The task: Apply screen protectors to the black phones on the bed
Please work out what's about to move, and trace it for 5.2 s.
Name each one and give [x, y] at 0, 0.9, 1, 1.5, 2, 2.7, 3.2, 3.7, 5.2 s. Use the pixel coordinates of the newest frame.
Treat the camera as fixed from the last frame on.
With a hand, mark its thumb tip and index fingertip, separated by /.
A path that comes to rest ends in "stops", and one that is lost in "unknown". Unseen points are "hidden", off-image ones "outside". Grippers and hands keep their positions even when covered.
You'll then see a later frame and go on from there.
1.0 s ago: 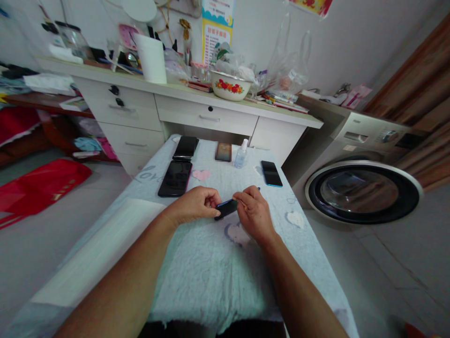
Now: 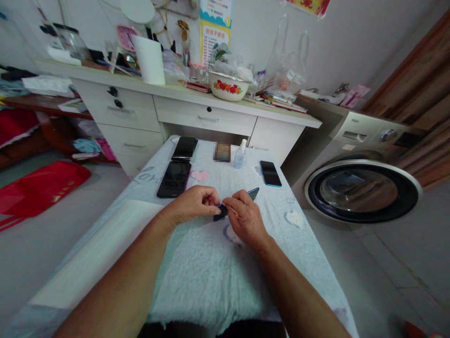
right hand: [230, 208]/[220, 203] [236, 204]/[226, 200] [240, 201]/[231, 196] [252, 194]/[245, 190] [259, 190]/[252, 187] [255, 191]/[249, 188] [243, 198]/[236, 194] [238, 201]/[230, 197] [237, 200]/[229, 196]

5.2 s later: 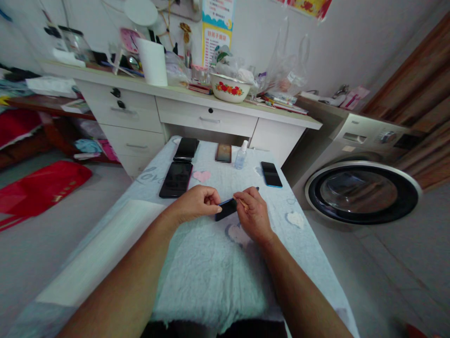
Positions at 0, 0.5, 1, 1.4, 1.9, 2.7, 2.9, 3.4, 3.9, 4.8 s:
right hand: [239, 201]/[232, 196] [239, 201]/[232, 196] [248, 197]/[240, 192] [252, 193]/[247, 189] [260, 190]/[254, 186] [262, 188]/[258, 186] [262, 189]/[258, 188] [262, 195]/[255, 195] [260, 189]/[257, 188] [260, 199]/[254, 203]

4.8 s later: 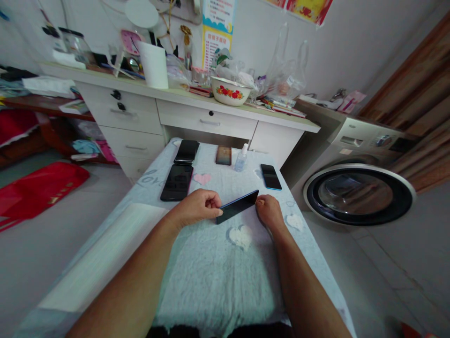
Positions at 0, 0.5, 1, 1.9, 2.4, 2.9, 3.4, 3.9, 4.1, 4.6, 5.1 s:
thin wooden stick: hidden hidden hidden hidden hidden [233, 211] [227, 215] [236, 211] [243, 207] [254, 200] [263, 193]

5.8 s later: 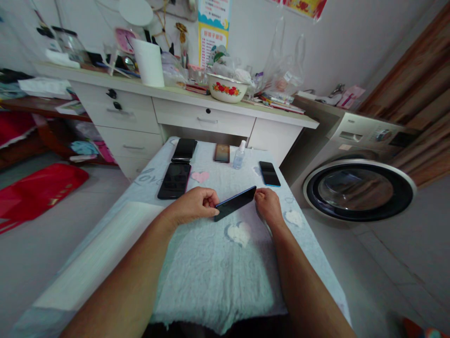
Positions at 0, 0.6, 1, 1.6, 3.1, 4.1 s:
black smartphone with blue edges: [236, 203] [235, 203] [234, 202] [234, 202] [242, 196] [240, 193]
thin wooden stick: hidden hidden hidden [258, 189] [271, 186] [265, 185]
left hand: [218, 214]/[215, 209] [218, 212]/[214, 209] [217, 209]/[213, 207] [217, 210]/[214, 207] [221, 207]/[220, 206] [225, 208]/[224, 204]
right hand: [259, 195]/[252, 198] [258, 198]/[251, 200] [256, 192]/[251, 190] [256, 188]/[252, 186] [268, 184]/[264, 182] [262, 182]/[256, 175]

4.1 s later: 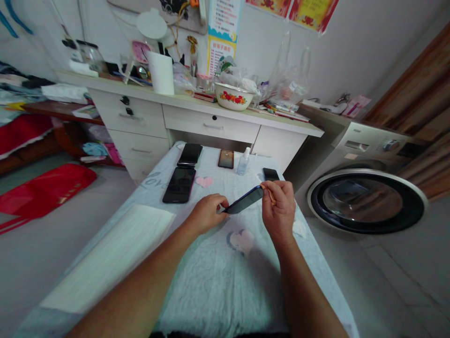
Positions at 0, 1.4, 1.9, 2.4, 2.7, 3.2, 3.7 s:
thin wooden stick: [270, 194] [262, 199] [248, 203] [257, 200] [255, 202] [244, 208] [262, 200]
left hand: [228, 215]/[228, 211] [232, 204]/[234, 203] stops
right hand: [267, 191]/[261, 184] [260, 195]/[253, 185] [249, 203]/[240, 190] [257, 198]/[249, 187] [255, 200]/[247, 189] [246, 207]/[236, 194] [260, 196]/[254, 187]

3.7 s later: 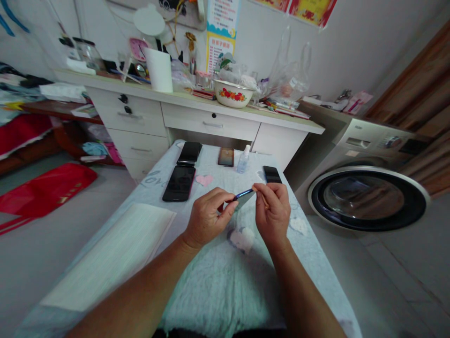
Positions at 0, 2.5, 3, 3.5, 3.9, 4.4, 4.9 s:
black smartphone with blue edges: [240, 201] [238, 199] [238, 199] [244, 199] [241, 198] [234, 194] [231, 193]
left hand: [234, 204]/[236, 202] [230, 199]/[230, 199] [230, 199]/[231, 197] [232, 199]/[232, 195] [227, 197]/[231, 187] [218, 190]/[224, 181] [213, 187]/[217, 179]

